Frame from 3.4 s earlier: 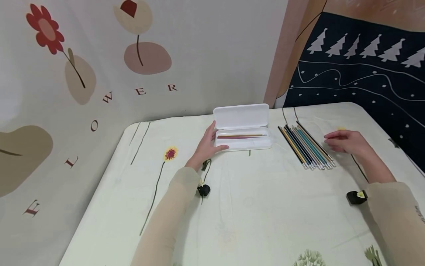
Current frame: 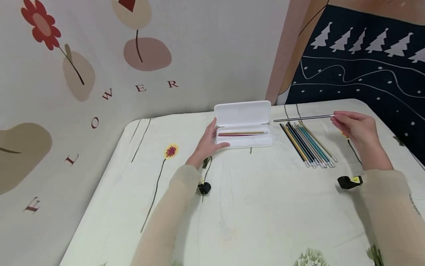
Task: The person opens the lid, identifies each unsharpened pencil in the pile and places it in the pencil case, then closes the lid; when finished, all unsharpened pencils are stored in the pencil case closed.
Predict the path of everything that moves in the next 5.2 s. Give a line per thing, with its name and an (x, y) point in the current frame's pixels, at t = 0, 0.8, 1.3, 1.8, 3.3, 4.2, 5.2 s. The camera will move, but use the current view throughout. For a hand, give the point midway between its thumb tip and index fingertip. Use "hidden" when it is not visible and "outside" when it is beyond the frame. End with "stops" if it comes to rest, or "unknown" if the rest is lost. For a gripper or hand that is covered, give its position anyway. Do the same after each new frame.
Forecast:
black and silver striped pencil: (304, 118) (273, 122) (256, 125) (244, 129) stops
right hand: (330, 111) (294, 111) (275, 116) (263, 121) (264, 122) (294, 111) (329, 131)

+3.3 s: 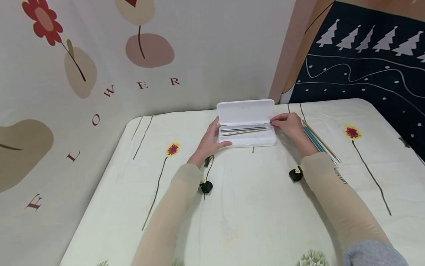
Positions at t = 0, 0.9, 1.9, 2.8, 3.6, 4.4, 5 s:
gold pencil: (322, 143) (322, 143) (322, 143) (322, 143) (322, 141) (326, 129) (334, 116)
right hand: (267, 121) (298, 111) (334, 131) (332, 146) (332, 158) (346, 137) (366, 113)

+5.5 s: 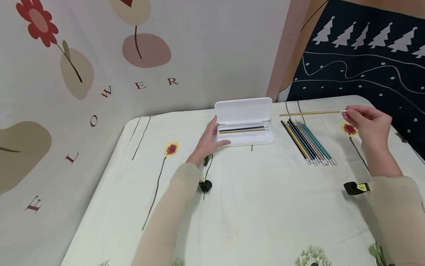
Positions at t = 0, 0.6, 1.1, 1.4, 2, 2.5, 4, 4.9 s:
gold pencil: (313, 113) (286, 123) (265, 125) (253, 126) (245, 131) stops
right hand: (343, 105) (310, 111) (286, 113) (274, 116) (268, 121) (292, 114) (325, 146) (310, 153)

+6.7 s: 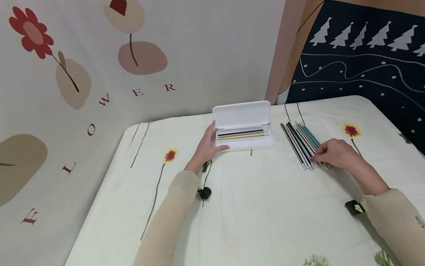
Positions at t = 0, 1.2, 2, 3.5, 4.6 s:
black patterned pencil: (302, 143) (306, 128) (268, 128) (243, 135) hidden
right hand: (309, 161) (329, 126) (287, 116) (291, 124) (309, 159)

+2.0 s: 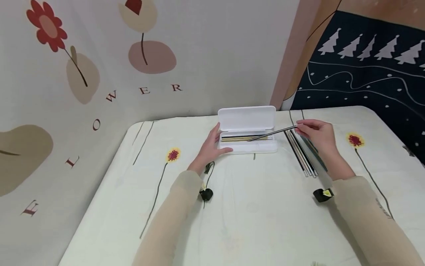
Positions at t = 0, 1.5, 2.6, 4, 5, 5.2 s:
black patterned pencil: (273, 133) (247, 139) hidden hidden hidden hidden
dark patterned pencil: (305, 152) (305, 152) (305, 152) (310, 145) (284, 131) (278, 133)
right hand: (292, 122) (296, 130) (313, 166) (323, 160) (310, 126) (303, 126)

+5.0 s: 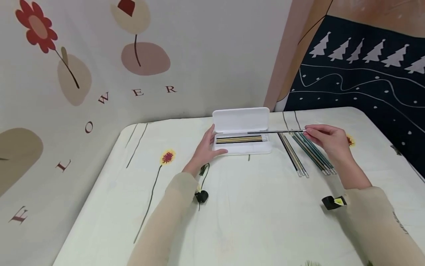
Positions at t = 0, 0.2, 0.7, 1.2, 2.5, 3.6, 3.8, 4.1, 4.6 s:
dark patterned pencil: (277, 132) (271, 134) (260, 137) (250, 138) (242, 139) hidden hidden hidden hidden
right hand: (302, 127) (296, 127) (282, 128) (270, 130) (280, 135) (292, 166) (292, 167) (294, 168) (300, 166)

